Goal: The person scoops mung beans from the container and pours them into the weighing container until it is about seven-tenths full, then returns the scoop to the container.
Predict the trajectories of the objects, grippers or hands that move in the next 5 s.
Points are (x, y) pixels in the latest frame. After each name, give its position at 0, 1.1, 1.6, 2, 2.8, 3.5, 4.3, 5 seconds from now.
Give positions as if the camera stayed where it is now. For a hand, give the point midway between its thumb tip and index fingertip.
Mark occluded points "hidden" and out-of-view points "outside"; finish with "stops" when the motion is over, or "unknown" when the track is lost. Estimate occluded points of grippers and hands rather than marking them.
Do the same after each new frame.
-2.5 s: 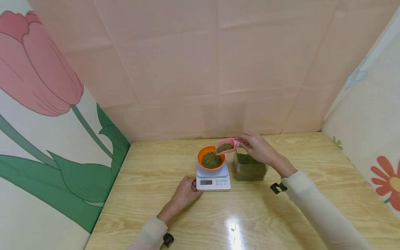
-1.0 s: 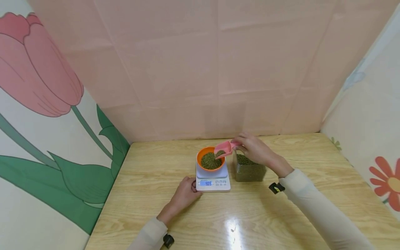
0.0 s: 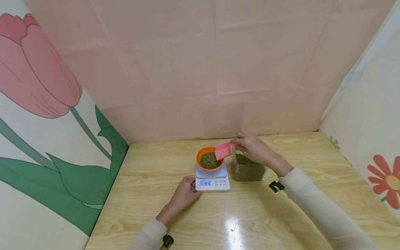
pink plastic scoop: (226, 149) (229, 148) (236, 145) (239, 144) (247, 143) (254, 145) (257, 148) (257, 150)
right hand: (240, 147) (244, 145) (250, 143) (253, 142) (262, 140) (268, 140) (271, 144) (269, 146)

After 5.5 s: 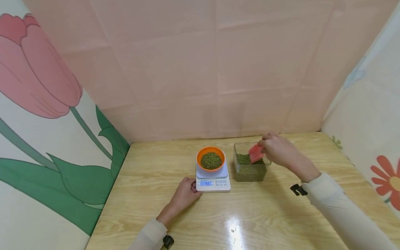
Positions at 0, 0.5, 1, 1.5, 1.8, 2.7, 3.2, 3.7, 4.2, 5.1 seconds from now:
pink plastic scoop: (258, 152) (255, 153) (254, 154) (252, 155) (252, 155) (250, 156) stops
right hand: (268, 150) (265, 151) (264, 151) (263, 153) (263, 153) (258, 155) (257, 154) (259, 155) (257, 152) (261, 150)

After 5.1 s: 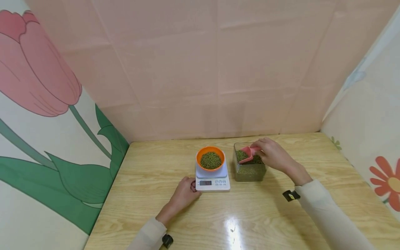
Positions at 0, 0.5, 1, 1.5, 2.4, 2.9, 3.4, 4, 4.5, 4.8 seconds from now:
pink plastic scoop: (248, 153) (248, 153) (249, 151) (250, 151) (251, 149) (252, 148) (255, 147) (254, 145) (249, 144) (245, 143)
right hand: (261, 150) (262, 149) (264, 149) (264, 149) (267, 147) (269, 146) (272, 145) (272, 143) (267, 142) (262, 142)

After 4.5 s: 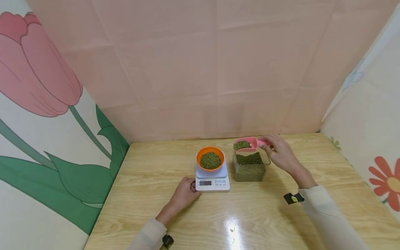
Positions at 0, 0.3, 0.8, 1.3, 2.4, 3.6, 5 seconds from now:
pink plastic scoop: (249, 144) (244, 144) (237, 144) (232, 145) (228, 147) stops
right hand: (266, 143) (261, 142) (254, 143) (248, 144) (243, 145) stops

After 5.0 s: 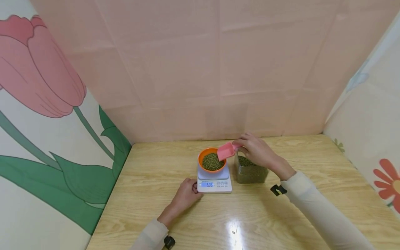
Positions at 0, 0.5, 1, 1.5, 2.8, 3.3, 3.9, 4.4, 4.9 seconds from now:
pink plastic scoop: (229, 150) (229, 150) (232, 148) (239, 147) (255, 145) (258, 149) (256, 152) (255, 154) (253, 155)
right hand: (242, 148) (243, 147) (247, 145) (255, 144) (271, 143) (274, 146) (270, 148) (268, 150) (266, 152)

